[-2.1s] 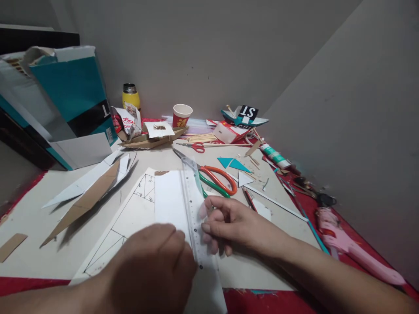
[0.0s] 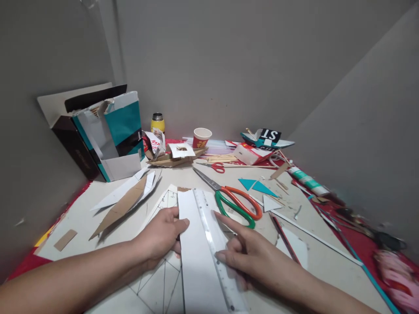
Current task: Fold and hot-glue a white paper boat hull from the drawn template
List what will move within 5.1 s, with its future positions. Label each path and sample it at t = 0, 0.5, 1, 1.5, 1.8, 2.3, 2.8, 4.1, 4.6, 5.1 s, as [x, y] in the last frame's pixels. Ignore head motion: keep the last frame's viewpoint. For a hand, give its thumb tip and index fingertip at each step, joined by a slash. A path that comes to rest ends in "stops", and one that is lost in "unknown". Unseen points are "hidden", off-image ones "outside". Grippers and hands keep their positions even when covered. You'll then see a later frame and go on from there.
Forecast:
clear plastic ruler: [213, 240] [220, 232] [238, 210] [241, 204] [237, 200] [240, 192] [241, 186] [213, 238] [209, 231] [210, 216]
white rectangular cardboard sheet: [200, 253] [205, 242] [205, 231] [196, 236] [198, 238] [185, 215] [197, 258] [197, 261] stops
left hand: [197, 220]/[201, 220] [191, 211]/[198, 203] [189, 203]/[193, 194] [187, 215]/[193, 204] [185, 213]/[190, 196] [178, 183]/[178, 171] [185, 217]/[187, 198] [194, 209]/[194, 212] [180, 196]/[182, 194] [182, 195]/[177, 190]
right hand: [216, 251]/[214, 213] [222, 234]/[221, 202] [241, 208]/[240, 185] [245, 203]/[248, 182] [243, 205]/[245, 181] [243, 207]/[244, 181] [249, 207]/[254, 177] [233, 263]/[208, 220] [236, 260]/[210, 220] [235, 245]/[219, 209]

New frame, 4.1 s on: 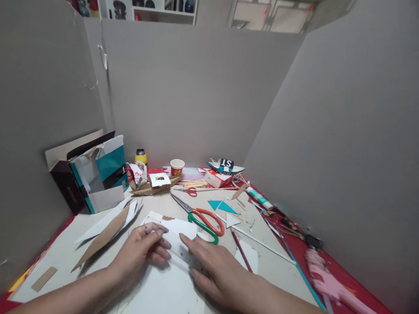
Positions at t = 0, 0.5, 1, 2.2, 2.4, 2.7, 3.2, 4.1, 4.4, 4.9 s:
clear plastic ruler: [180, 253] [179, 249] [180, 237] [177, 232] [176, 233] [176, 233] [176, 234] [174, 241] [167, 239] [167, 239]
flat brown cardboard hull template: [103, 237] [103, 237] [103, 237] [103, 237] [101, 238] [98, 239] [94, 241] [140, 275] [175, 274] [176, 287]
left hand: [166, 229]/[167, 233] [157, 220]/[160, 219] [158, 219]/[155, 216] [155, 221]/[156, 214] [137, 211]/[131, 214] [128, 219]/[119, 215] [126, 214]/[117, 219] [158, 238]/[151, 245] [179, 280]/[170, 284] [184, 267]/[176, 277]
right hand: [197, 275]/[179, 240] [200, 272]/[181, 239] [200, 259]/[189, 230] [196, 252]/[189, 228] [196, 251]/[189, 225] [196, 251]/[188, 225] [196, 252]/[188, 224] [190, 258]/[181, 248] [189, 274]/[180, 293] [186, 254]/[190, 263]

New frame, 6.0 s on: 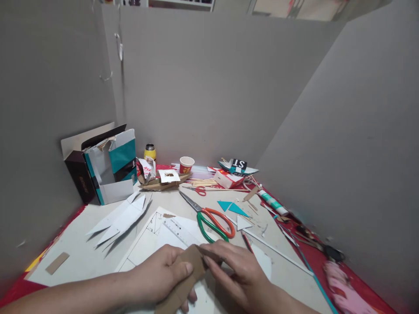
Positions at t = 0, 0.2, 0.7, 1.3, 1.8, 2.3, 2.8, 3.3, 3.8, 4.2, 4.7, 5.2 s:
flat brown cardboard hull template: [185, 279] [187, 275] [191, 273] [183, 261] [184, 266] [184, 267] [179, 266] stops
brown cardboard boat with white canopy: [166, 181] [166, 181] [166, 181] [166, 181] [165, 180] [172, 181] [189, 209] [178, 229] [177, 227] [171, 221] [168, 217] [173, 224]
left hand: [200, 262]/[199, 277] [199, 261]/[201, 273] [199, 264]/[203, 275] [184, 268]/[187, 272] [176, 252]/[182, 250] [175, 252]/[177, 257] [170, 216]/[179, 225] [165, 209]/[190, 227] [162, 208]/[189, 228] [158, 202]/[181, 219] [156, 199]/[177, 216] [166, 206]/[184, 225]
right hand: [210, 258]/[198, 253] [210, 252]/[202, 251] [204, 252]/[200, 250] [215, 201]/[210, 195] [175, 182]/[175, 180] [179, 179]/[179, 179] [199, 201]/[197, 199] [192, 218]/[189, 221] [191, 217]/[188, 220] [194, 205]/[186, 199] [193, 202]/[192, 187] [191, 192]/[193, 191]

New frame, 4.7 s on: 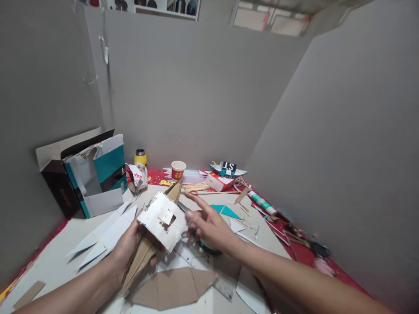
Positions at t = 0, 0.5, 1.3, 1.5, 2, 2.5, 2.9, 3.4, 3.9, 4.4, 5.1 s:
brown cardboard boat with white canopy: [159, 229] [164, 237] [173, 229] [169, 236] [168, 238] [158, 216] [162, 216] [163, 216] [169, 203] [165, 205] [170, 198]
left hand: [146, 210]/[169, 227] [156, 217]/[177, 236] [164, 233]/[171, 240] [171, 243]/[173, 251] [172, 247]/[172, 253] [161, 227]/[164, 228] [166, 235]/[170, 228] [168, 235]/[170, 229] [163, 223]/[170, 222] [165, 227]/[166, 227] [174, 251]/[176, 247]
right hand: [185, 211]/[184, 194] [183, 200]/[184, 199] [190, 202]/[189, 200] [186, 204]/[186, 202] [185, 202]/[186, 201] [179, 221]/[179, 223] [165, 240]/[168, 236] [164, 230]/[166, 229] [169, 220]/[172, 216] [166, 220]/[168, 216] [178, 205]/[174, 204]

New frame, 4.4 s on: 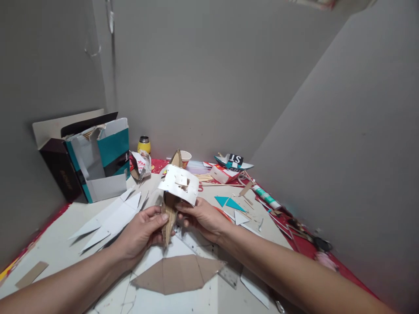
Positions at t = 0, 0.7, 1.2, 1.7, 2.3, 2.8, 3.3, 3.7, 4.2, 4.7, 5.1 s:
clear plastic ruler: [200, 250] [200, 250] [200, 250] [200, 250] [200, 250] [200, 250] [200, 250] [200, 250] [200, 250] [197, 235] [205, 213]
flat brown cardboard hull template: [178, 273] [178, 273] [178, 273] [178, 273] [180, 272] [175, 275] [174, 277] [168, 240] [172, 235] [173, 263] [174, 249]
brown cardboard boat with white canopy: [175, 192] [179, 184] hidden hidden [163, 172] stops
large scissors with orange and green handles: [217, 228] [217, 228] [217, 228] [217, 228] [217, 228] [207, 212] [206, 210] [209, 206] [219, 205] stops
left hand: [172, 215]/[172, 215] [182, 239]/[183, 235] [177, 248]/[186, 249] [177, 248]/[187, 249] [179, 273]/[177, 261] [177, 278]/[172, 268] [178, 281]/[170, 266] [178, 232]/[177, 230] [178, 229]/[176, 227] [182, 235]/[172, 247] [178, 223]/[177, 229]
right hand: [174, 208]/[175, 204] [186, 193]/[181, 192] unknown

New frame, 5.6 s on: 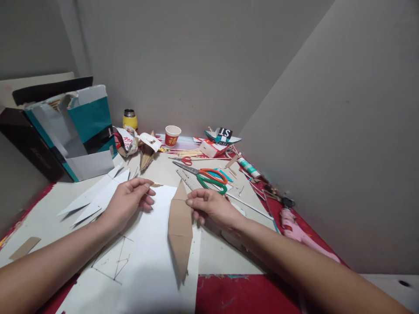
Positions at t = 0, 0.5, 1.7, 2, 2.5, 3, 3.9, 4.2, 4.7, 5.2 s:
white rectangular cardboard sheet: [156, 242] [156, 242] [156, 242] [156, 242] [150, 244] [150, 242] [143, 245] [148, 239] [149, 237] [146, 223]
flat brown cardboard hull template: [180, 229] [167, 229] [165, 230] [166, 233] [164, 240] [167, 237] [163, 226] [161, 219] [162, 219] [170, 233]
left hand: [155, 185]/[155, 186] [155, 187]/[153, 187] [157, 191]/[152, 184] [159, 192]/[154, 186] [161, 197]/[156, 186] [167, 196]/[162, 186] [166, 201]/[164, 193] [161, 199]/[159, 194] [163, 199]/[159, 193] [146, 174]/[150, 169]
right hand: [184, 201]/[188, 202] [174, 206]/[179, 207] [175, 209]/[174, 198] [178, 195]/[179, 177] [167, 200]/[173, 193] [172, 189]/[179, 184] [178, 178]/[177, 171] [197, 177]/[195, 176] [190, 189]/[192, 184] [189, 187]/[192, 184]

